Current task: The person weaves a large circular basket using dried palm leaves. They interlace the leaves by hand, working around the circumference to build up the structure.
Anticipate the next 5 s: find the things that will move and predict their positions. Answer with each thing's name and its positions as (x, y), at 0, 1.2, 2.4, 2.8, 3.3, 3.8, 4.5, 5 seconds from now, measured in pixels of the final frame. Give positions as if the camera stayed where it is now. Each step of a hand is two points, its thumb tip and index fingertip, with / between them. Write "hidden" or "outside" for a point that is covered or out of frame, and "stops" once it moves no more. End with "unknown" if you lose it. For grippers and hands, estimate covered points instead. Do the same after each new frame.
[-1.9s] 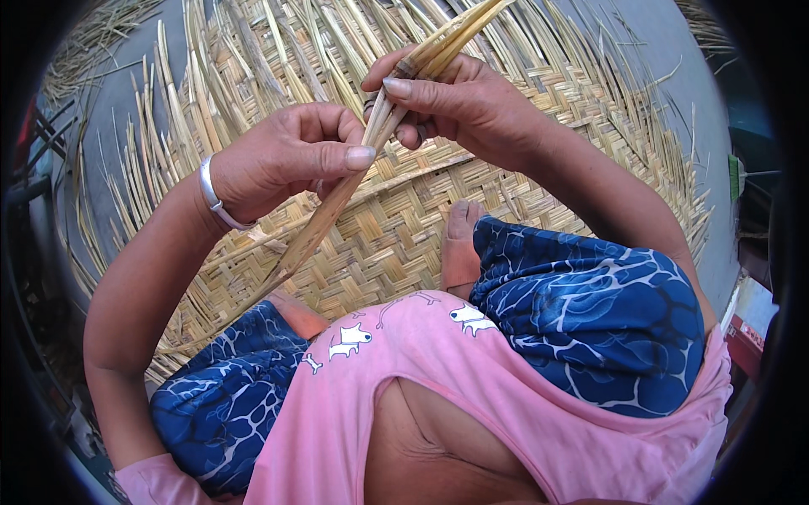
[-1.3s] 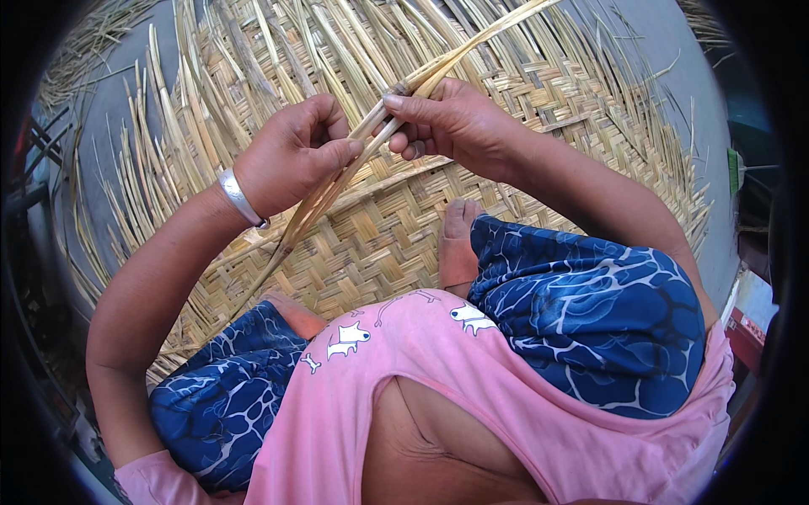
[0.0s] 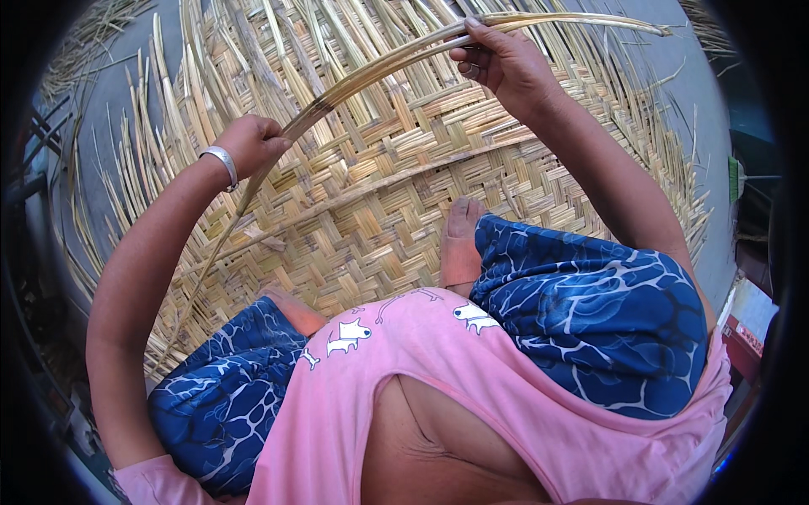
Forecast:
long dried palm leaf strip: (326, 104) (375, 149) (248, 106) (239, 102) (255, 118) (260, 104) (259, 106) (317, 46)
left hand: (288, 144)/(276, 148) (313, 192)/(328, 174) (255, 89)/(260, 90) (241, 80)/(252, 81) (251, 82)/(256, 71) (270, 74)/(274, 63) (279, 81)/(287, 81) (264, 88)/(268, 95)
right hand: (473, 24)/(461, 32) (525, 34)/(518, 38) (367, 61)/(371, 47) (357, 59)/(368, 53) (348, 61)/(360, 65) (340, 2)/(321, 40) outside outside

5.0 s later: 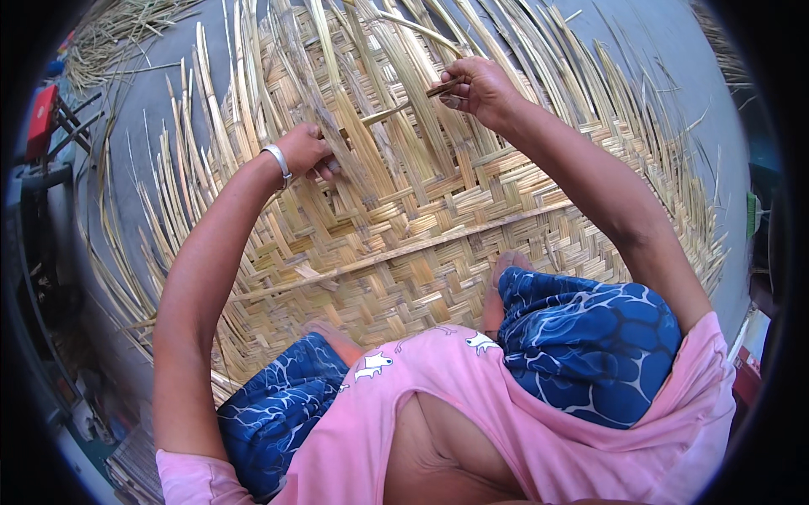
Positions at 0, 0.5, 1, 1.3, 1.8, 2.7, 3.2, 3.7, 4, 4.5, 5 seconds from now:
long dried palm leaf strip: (382, 116) (383, 115) (392, 123) (386, 128) (385, 135) (395, 135) (388, 137) (390, 136) (390, 134) (390, 131) (402, 167)
left hand: (335, 151)/(338, 157) (335, 152)/(339, 158) (331, 157)/(335, 166) (322, 155)/(324, 161) (290, 176)/(298, 164) (323, 155)/(315, 159) (326, 155)/(320, 152) (330, 147)/(317, 153) (328, 146)/(316, 153) (327, 153)/(316, 160) (340, 196)/(330, 201)
right hand: (446, 70)/(449, 72) (467, 56)/(471, 59) (534, 68)/(527, 76) (531, 95)/(522, 102) (504, 106)/(493, 117) (484, 107)/(484, 129) (462, 121)/(470, 114) (462, 126)/(459, 117) (457, 114)/(456, 111) (460, 103)/(456, 102) (454, 138)/(469, 129)

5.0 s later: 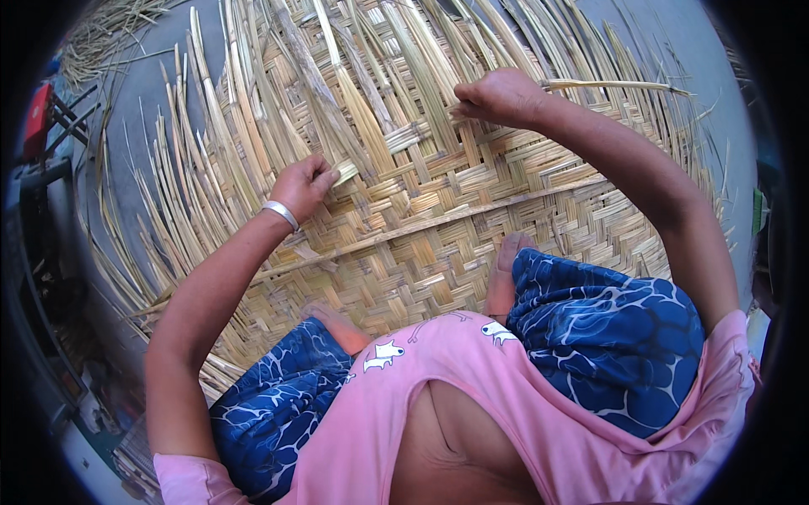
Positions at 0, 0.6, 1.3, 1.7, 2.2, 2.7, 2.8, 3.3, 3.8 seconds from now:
long dried palm leaf strip: (402, 139) (409, 148) (423, 155) (513, 122) (470, 81) (462, 87) (462, 88) (462, 88) (456, 89)
left hand: (336, 170)/(325, 175) (385, 179)/(385, 137) (404, 192)/(402, 142) (497, 139)/(494, 117) (488, 104)/(473, 112) (482, 104)/(468, 117) (482, 104)/(468, 116) (480, 101)/(468, 114) (475, 99)/(465, 115)
right hand: (458, 111)/(474, 101) (461, 131)/(475, 121) (464, 136)/(472, 125) (534, 124)/(547, 115) (530, 70)/(529, 57) (508, 55)/(511, 46) (506, 53)/(509, 41) (468, 26)/(462, 20) (470, 8)/(456, 6)

